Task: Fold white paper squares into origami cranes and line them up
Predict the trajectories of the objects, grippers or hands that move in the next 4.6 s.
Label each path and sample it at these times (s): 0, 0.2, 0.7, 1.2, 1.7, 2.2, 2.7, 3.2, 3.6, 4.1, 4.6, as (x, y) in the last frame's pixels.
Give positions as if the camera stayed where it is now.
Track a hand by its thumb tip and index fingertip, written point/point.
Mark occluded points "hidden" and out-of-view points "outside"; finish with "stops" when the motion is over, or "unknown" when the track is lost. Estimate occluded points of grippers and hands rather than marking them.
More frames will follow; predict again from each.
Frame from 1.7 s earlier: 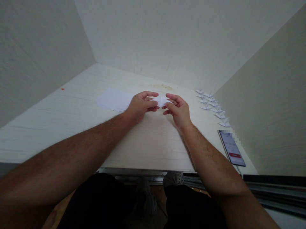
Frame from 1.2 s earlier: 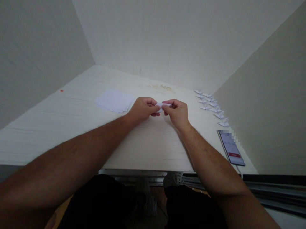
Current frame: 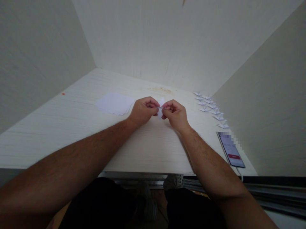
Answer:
left hand: (159, 110)/(159, 107) (159, 111)/(158, 108) (161, 108)/(156, 105) (161, 109)/(158, 104) (163, 109)/(158, 109) (159, 107)/(156, 109) (157, 106)/(156, 108) (157, 105)/(155, 107) (159, 104)/(155, 106) (159, 106)/(154, 103) (159, 107)/(155, 102)

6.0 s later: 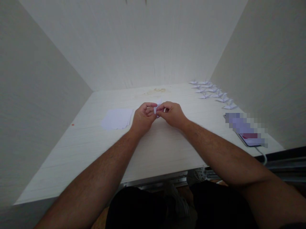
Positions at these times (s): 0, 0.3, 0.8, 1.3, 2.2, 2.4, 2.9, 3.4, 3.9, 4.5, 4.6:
left hand: (162, 114)/(157, 107) (161, 114)/(157, 107) (160, 116)/(158, 108) (161, 117)/(159, 108) (160, 117)/(156, 107) (157, 116)/(155, 107) (156, 112)/(153, 105) (161, 116)/(159, 101) (157, 107)/(156, 105) (157, 108)/(156, 105) (159, 111)/(157, 104)
right hand: (157, 112)/(157, 112) (157, 112)/(157, 112) (159, 113)/(159, 113) (161, 113)/(163, 113) (162, 109)/(162, 108) (161, 107)/(161, 106) (152, 114)/(154, 111) (159, 109)/(160, 110) stops

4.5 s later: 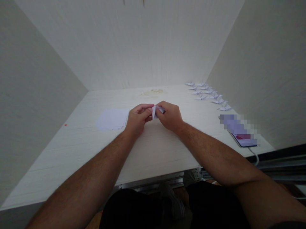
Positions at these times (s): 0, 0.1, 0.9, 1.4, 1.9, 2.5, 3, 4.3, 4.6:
left hand: (154, 109)/(153, 106) (157, 112)/(154, 105) (154, 116)/(154, 107) (155, 112)/(154, 110) (154, 112)/(154, 110) (155, 113)/(154, 109) (155, 112)/(153, 109) (157, 116)/(155, 111) (157, 115)/(155, 111)

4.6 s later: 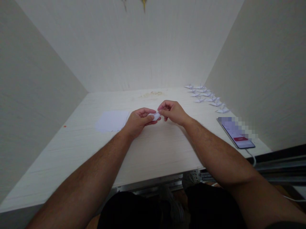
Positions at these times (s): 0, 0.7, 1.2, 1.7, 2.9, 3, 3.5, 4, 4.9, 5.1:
partly folded white paper crane: (155, 116) (154, 117) (154, 115) (154, 116) (153, 114) (153, 114) (150, 110) (151, 111) (153, 112) (153, 113)
left hand: (156, 116)/(154, 113) (155, 115)/(154, 112) (159, 118)/(155, 116) (159, 118)/(155, 118) (155, 113)/(152, 116) (155, 113)/(152, 117) (154, 112)/(150, 113) (153, 110)/(150, 114) (155, 111)/(150, 115) (155, 112)/(150, 116)
right hand: (158, 113)/(159, 111) (159, 112)/(159, 110) (159, 111)/(159, 109) (155, 114)/(158, 113) (156, 110)/(159, 111) (157, 110)/(159, 110) (150, 114)/(157, 113) (152, 113)/(156, 114) (154, 112)/(158, 115) (156, 110)/(159, 112)

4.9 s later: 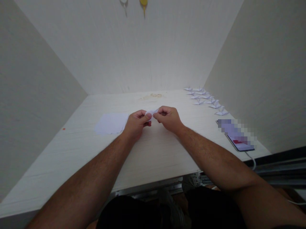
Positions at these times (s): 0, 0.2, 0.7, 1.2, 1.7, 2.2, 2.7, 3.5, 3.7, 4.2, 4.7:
partly folded white paper crane: (152, 114) (152, 116) (153, 117) (153, 118) (153, 119) (151, 118) (150, 116) (152, 119) stops
right hand: (153, 114)/(157, 118) (155, 112)/(158, 115) (155, 117)/(154, 113) (156, 116)/(157, 114) (153, 116)/(156, 118) (154, 114)/(157, 115) (154, 115)/(153, 113) (153, 118)/(155, 117) stops

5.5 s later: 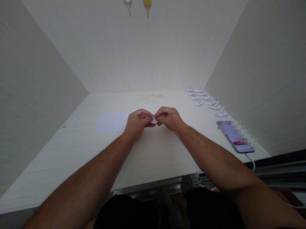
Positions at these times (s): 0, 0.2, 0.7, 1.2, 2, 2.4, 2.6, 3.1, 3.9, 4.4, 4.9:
left hand: (155, 118)/(151, 116) (154, 119)/(151, 117) (155, 119)/(151, 117) (154, 117)/(150, 114) (154, 119)/(151, 116) (154, 119)/(151, 117) (154, 119)/(151, 117) (153, 119)/(150, 116) (154, 120)/(149, 114) (151, 118)/(148, 112) (144, 112)/(145, 110)

